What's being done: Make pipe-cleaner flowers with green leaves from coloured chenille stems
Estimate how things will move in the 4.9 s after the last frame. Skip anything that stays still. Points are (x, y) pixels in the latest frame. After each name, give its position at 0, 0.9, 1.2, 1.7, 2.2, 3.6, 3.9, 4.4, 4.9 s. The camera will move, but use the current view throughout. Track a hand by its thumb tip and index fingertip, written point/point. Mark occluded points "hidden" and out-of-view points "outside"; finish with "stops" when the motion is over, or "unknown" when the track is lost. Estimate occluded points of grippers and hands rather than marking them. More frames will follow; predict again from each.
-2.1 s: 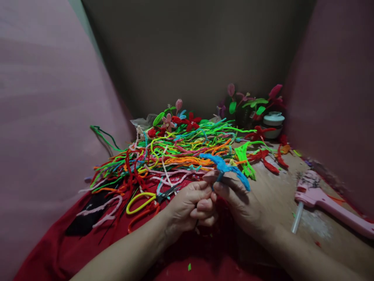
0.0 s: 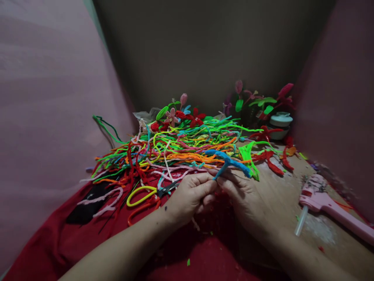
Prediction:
left hand: (219, 181)/(216, 194) (218, 193)/(222, 192) (217, 183)/(222, 191) (218, 184)/(219, 196) (217, 183)/(221, 191) (218, 183)/(216, 193) (216, 190)/(215, 200) (224, 191)/(226, 188) (214, 187)/(218, 184)
right hand: (218, 177)/(210, 170) (213, 179)/(214, 179) (218, 178)/(212, 174) (212, 182)/(218, 185) (213, 181)/(221, 186) (220, 180)/(215, 173) (219, 182)/(213, 175) (219, 176)/(214, 171) (216, 177)/(211, 169)

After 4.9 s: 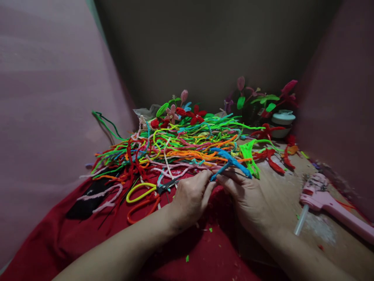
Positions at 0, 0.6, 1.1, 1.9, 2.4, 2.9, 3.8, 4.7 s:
blue pipe-cleaner flower: (230, 162) (233, 162) (232, 161) (232, 159) (235, 162) (230, 163) (232, 158) (218, 171)
roll of floral tape: hidden hidden hidden hidden hidden hidden (226, 192) (215, 206)
left hand: (214, 185)/(218, 181) (218, 179)/(219, 189) (215, 180)/(219, 192) (219, 179)/(216, 191) (221, 183)/(225, 184) (215, 182)/(223, 182) (217, 173)/(217, 173) (220, 182)/(219, 188)
right hand: (216, 175)/(211, 166) (219, 175)/(213, 173) (218, 180)/(213, 174) (217, 179)/(211, 166) (222, 177)/(216, 175) (215, 177)/(218, 184) (221, 178)/(214, 178) (208, 191)/(205, 207)

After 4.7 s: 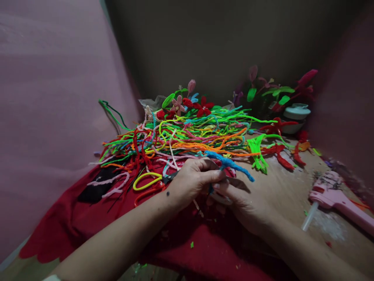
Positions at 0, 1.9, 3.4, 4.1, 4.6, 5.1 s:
blue pipe-cleaner flower: (226, 163) (221, 160) (221, 161) (229, 156) (218, 161) (222, 154)
left hand: (229, 173)/(226, 180) (227, 172)/(221, 183) (227, 175)/(222, 183) (228, 174)/(224, 176) (224, 174)/(215, 188) (226, 167)/(219, 181)

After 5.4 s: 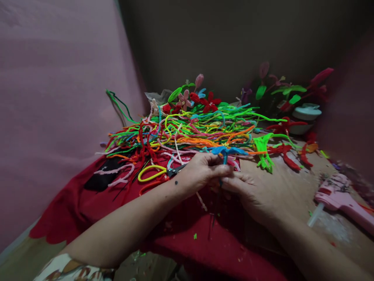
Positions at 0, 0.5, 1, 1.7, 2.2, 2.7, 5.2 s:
blue pipe-cleaner flower: (225, 153) (230, 155) (227, 153) (225, 149) (225, 151) (229, 154) (302, 131)
left hand: (237, 169)/(227, 174) (232, 168)/(226, 183) (236, 168)/(228, 175) (230, 162)/(230, 174) (233, 166)/(223, 176) (230, 167)/(230, 177) unknown
right hand: (220, 177)/(217, 187) (223, 186)/(206, 194) (220, 177)/(213, 188) (224, 178)/(212, 184) (223, 177)/(210, 185) (222, 184)/(210, 193) (317, 168)/(281, 197)

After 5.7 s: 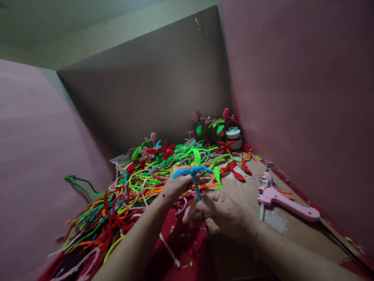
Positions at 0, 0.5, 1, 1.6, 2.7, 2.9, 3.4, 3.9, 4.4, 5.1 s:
blue pipe-cleaner flower: (193, 173) (205, 164) (201, 168) (197, 176) (206, 178) (208, 179) (202, 177) (204, 178) (200, 177) (206, 191)
green pipe-cleaner leaf: (197, 157) (156, 185) (167, 182) (185, 184) (194, 181) (195, 180) (193, 183) (193, 182) (190, 182) (199, 206)
left hand: (203, 175)/(197, 180) (180, 190)/(183, 189) (188, 197)/(194, 200) (194, 202)/(193, 203) (196, 207)/(200, 208) (196, 206)/(200, 208) (193, 204)/(194, 206) (192, 202)/(192, 206) (192, 204)/(190, 207) (193, 225)/(197, 220)
right hand: (200, 199)/(188, 220) (201, 186)/(194, 188) (198, 189)/(190, 190) (194, 199)/(189, 209) (195, 202)/(192, 210) (195, 202)/(189, 201) (191, 202)/(182, 199) (193, 202)/(183, 200) (191, 203)/(183, 203) (195, 215)/(187, 197)

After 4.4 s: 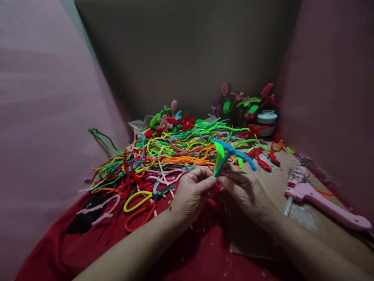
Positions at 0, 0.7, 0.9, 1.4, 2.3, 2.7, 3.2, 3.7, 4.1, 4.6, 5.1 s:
blue pipe-cleaner flower: (232, 153) (239, 168) (234, 156) (231, 151) (233, 153) (240, 156) (241, 157) (235, 179) (231, 157) stops
green pipe-cleaner leaf: (220, 155) (230, 181) (237, 170) (246, 169) (220, 160) (253, 176) (228, 170) (215, 168) (220, 158) (221, 157) (235, 168)
left hand: (218, 178)/(214, 181) (221, 198)/(223, 194) (222, 190)/(225, 188) (217, 180)/(215, 189) (218, 188)/(216, 194) (220, 183)/(222, 184) (215, 181)/(217, 192) (215, 203)/(213, 212) (220, 186)/(221, 192) (218, 180)/(218, 190) (219, 190)/(220, 205)
right hand: (218, 177)/(208, 174) (222, 189)/(213, 170) (221, 183)/(213, 167) (217, 177)/(211, 176) (222, 185)/(215, 177) (220, 175)/(214, 170) (222, 177)/(216, 177) (218, 199)/(211, 194) (217, 181)/(212, 172) (217, 182)/(210, 173) (223, 188)/(215, 172)

